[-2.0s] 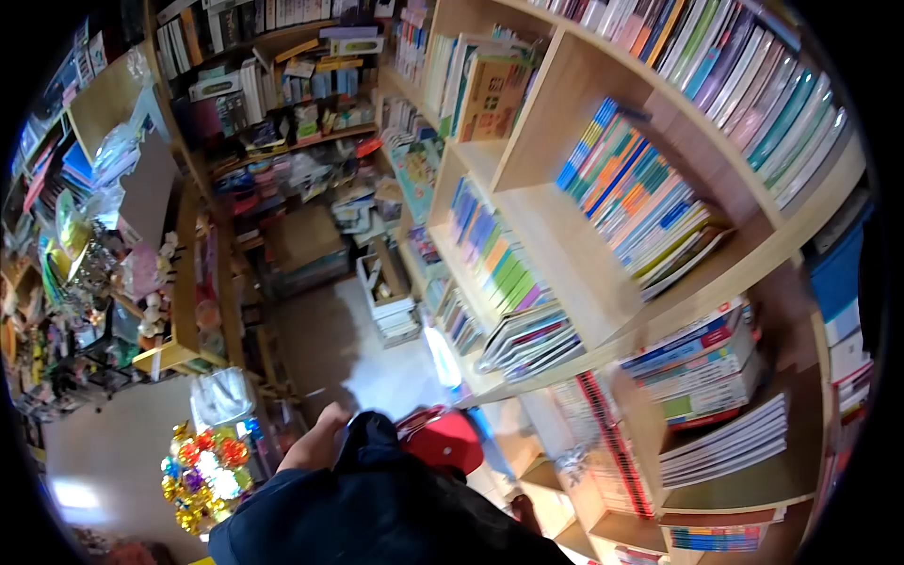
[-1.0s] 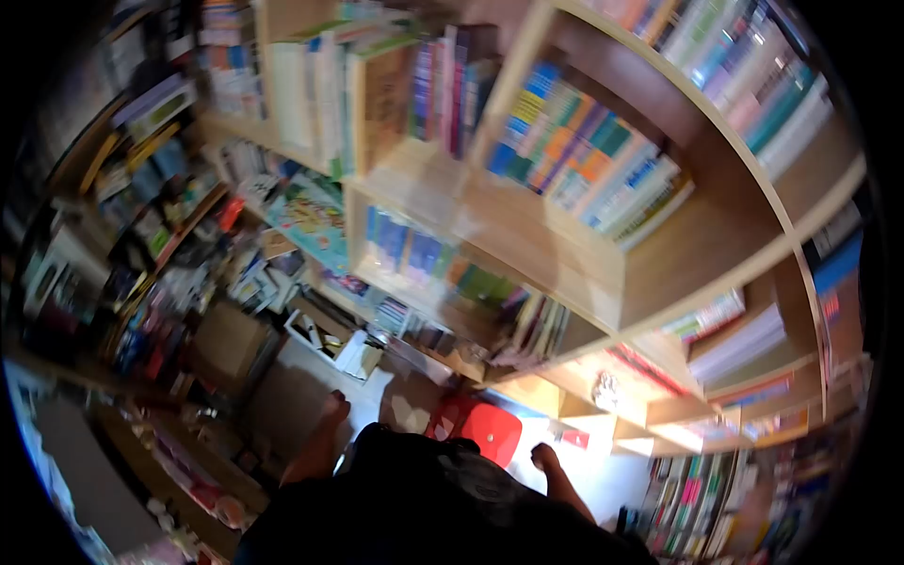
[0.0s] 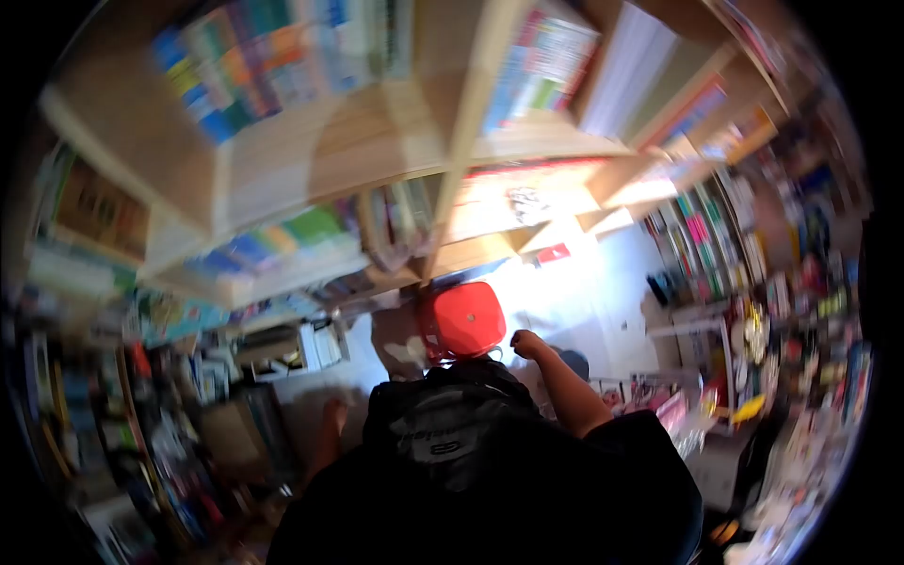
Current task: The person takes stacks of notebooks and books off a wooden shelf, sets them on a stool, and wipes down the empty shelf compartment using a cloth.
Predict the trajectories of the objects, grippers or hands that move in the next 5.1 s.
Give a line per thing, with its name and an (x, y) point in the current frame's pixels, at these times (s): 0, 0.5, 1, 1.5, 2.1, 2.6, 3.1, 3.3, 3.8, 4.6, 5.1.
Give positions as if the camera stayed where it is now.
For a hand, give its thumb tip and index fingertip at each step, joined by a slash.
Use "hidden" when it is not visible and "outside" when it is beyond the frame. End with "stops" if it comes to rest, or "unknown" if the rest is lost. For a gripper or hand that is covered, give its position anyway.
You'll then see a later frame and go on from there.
left hand: (342, 407)/(342, 407) (380, 377)/(378, 381) (446, 324)/(441, 326) (509, 311)/(502, 312) (571, 291)/(565, 293) (535, 292)/(527, 295) (570, 279)/(557, 279) (589, 274)/(578, 277) (615, 297)/(607, 302) (541, 233)/(540, 238) (544, 235)/(541, 235)
right hand: (516, 348)/(511, 345) (558, 353)/(557, 354) (556, 361)/(552, 361) (585, 369)/(583, 367) (603, 372)/(600, 370) (612, 359)/(609, 358) (644, 316)/(639, 322) (661, 300)/(649, 303) (667, 306)/(665, 313) (548, 309)/(544, 315) (533, 316)/(531, 321)

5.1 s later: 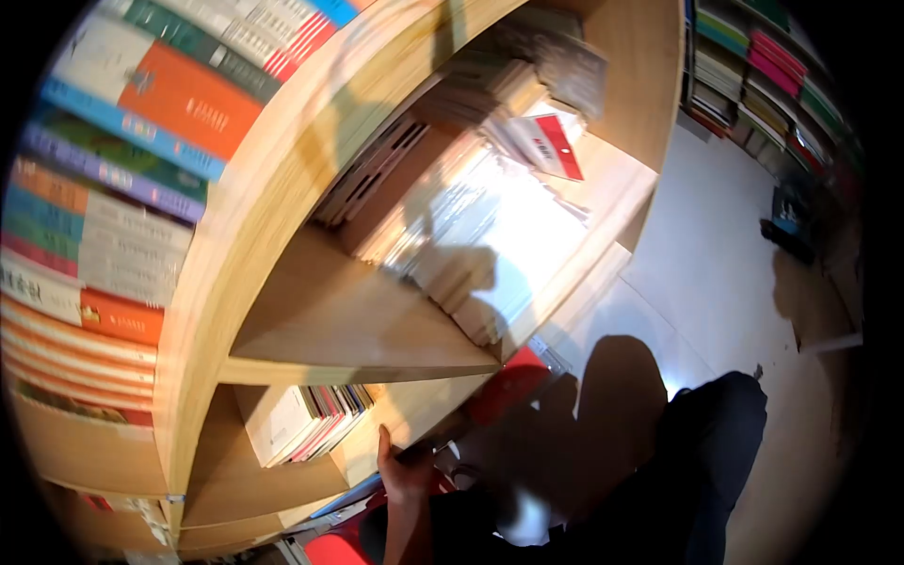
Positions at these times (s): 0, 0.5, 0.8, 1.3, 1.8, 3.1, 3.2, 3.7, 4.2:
red plastic stool: (339, 544) (339, 544) (339, 544) (339, 544) (339, 544) outside outside outside outside
left hand: (379, 428)/(396, 412) (381, 429)/(394, 418) (381, 429)/(393, 425) (385, 432)/(391, 427) (390, 451)/(397, 445) outside outside outside outside
right hand: (534, 493)/(542, 491) (539, 509)/(547, 507) (540, 517)/(547, 515) (547, 519)/(556, 515) (539, 510)/(549, 502) (497, 521)/(502, 507) (499, 521)/(504, 507) (546, 495)/(549, 477) (476, 493)/(480, 468)

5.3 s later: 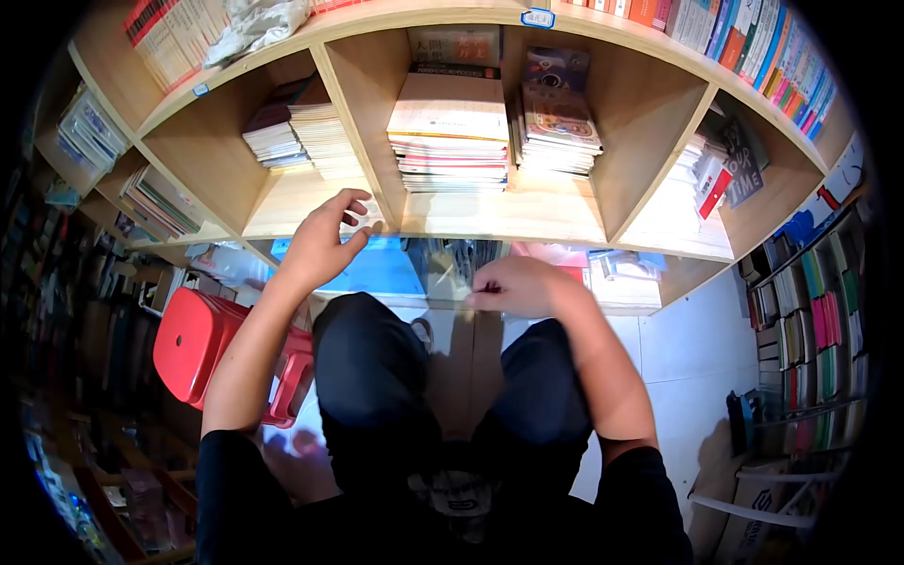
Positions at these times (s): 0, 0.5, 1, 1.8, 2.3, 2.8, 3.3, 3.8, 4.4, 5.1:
left hand: (365, 232)/(365, 197) (387, 191)/(362, 181) (382, 180)/(368, 174) (363, 184)/(357, 189) (319, 185)/(313, 190) (297, 96)/(298, 108) (289, 93)/(312, 116) (294, 110)/(325, 116) (284, 87)/(301, 108) (284, 90)/(299, 121)
right hand: (473, 302)/(490, 300) (511, 314)/(511, 311) (447, 307)/(448, 292) (449, 317)/(458, 300) (433, 304)/(440, 289) (439, 322)/(452, 311) (446, 312)/(459, 302) stops

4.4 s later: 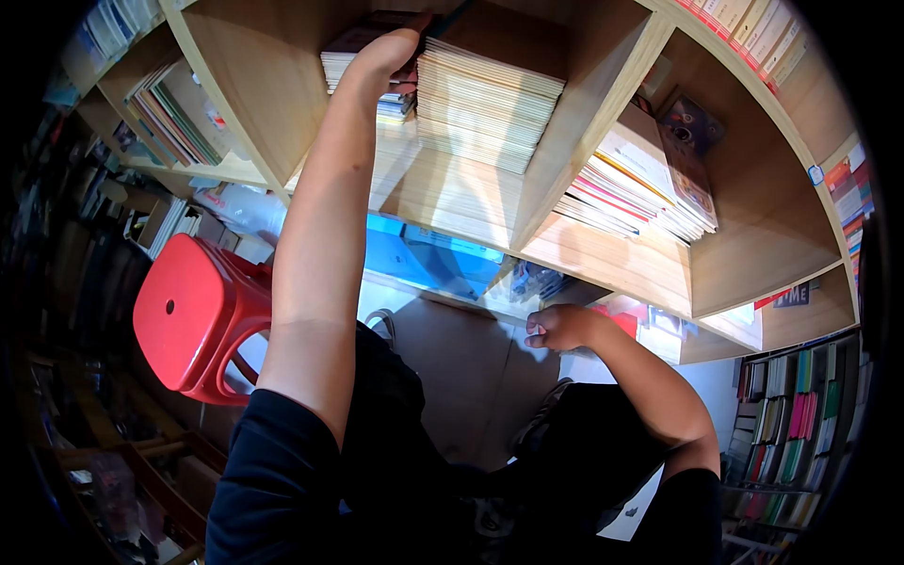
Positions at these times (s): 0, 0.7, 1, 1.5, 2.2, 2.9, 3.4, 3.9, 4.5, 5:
stack of tan notebooks with blue spines: (493, 64) (493, 64) (493, 64) (493, 56) (497, 54) (502, 57) (487, 89) (490, 87) (485, 83) (435, 197)
left hand: (433, 10)/(433, 47) (433, 14)/(430, 63) (427, 12)/(418, 69) (403, 19)/(415, 66) (413, 25)/(438, 42) (448, 37)/(454, 42) (428, 52)/(430, 72) (427, 44)/(441, 69) (421, 65)/(435, 77) (344, 242)/(367, 220)
right hand: (528, 347)/(534, 332) (527, 347)/(534, 332) (519, 345)/(525, 328) (524, 342)/(530, 328) (520, 343)/(527, 328) (515, 345)/(522, 330) (514, 351)/(520, 339) (524, 343)/(530, 331) (517, 336)/(521, 321) (494, 454)/(488, 415)

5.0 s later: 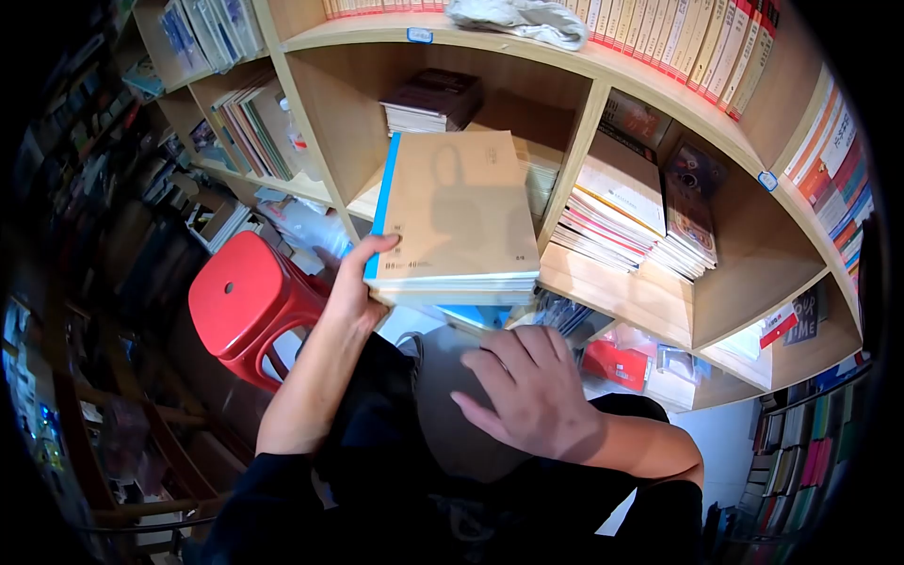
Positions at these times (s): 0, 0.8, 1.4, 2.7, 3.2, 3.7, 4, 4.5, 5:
stack of tan notebooks with blue spines: (455, 212) (280, 224) (221, 285) (222, 283) (220, 290) stops
stack of plain tan notebooks: (537, 162) (537, 162) (537, 162) (537, 162) (537, 162) (537, 162) (537, 162) (510, 155) (516, 142)
left hand: (392, 238)/(410, 231) (231, 301)/(265, 261) (236, 305)/(258, 268) (195, 272)/(203, 278) (183, 227)/(161, 216) (467, 119)/(452, 129) (481, 116)/(471, 137) (489, 122)/(485, 146) (486, 105)/(501, 119)
right hand: (477, 399)/(474, 359) (328, 300)/(326, 246) (246, 346)/(270, 289) (546, 352)/(547, 322) (538, 369)/(536, 341) (504, 382)/(502, 366) (506, 393)/(506, 376) (516, 377)/(515, 360) (512, 373)/(513, 356)

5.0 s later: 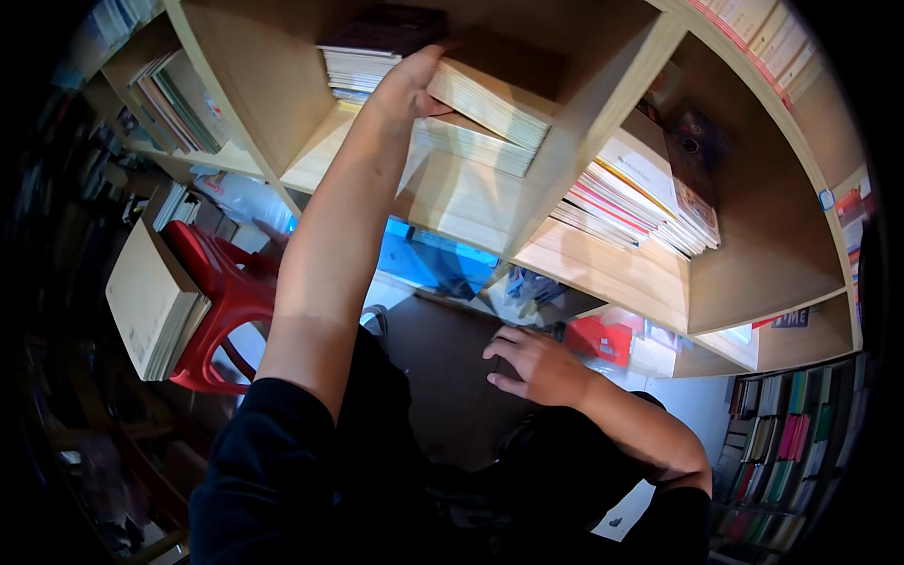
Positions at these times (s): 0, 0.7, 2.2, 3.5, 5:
stack of plain tan notebooks: (494, 88) (492, 78) (33, 296) (210, 409) (131, 290)
left hand: (456, 42)/(474, 59) (489, 70)/(494, 76) (137, 413)/(94, 367) (177, 450)/(199, 399) (93, 312)/(110, 312)

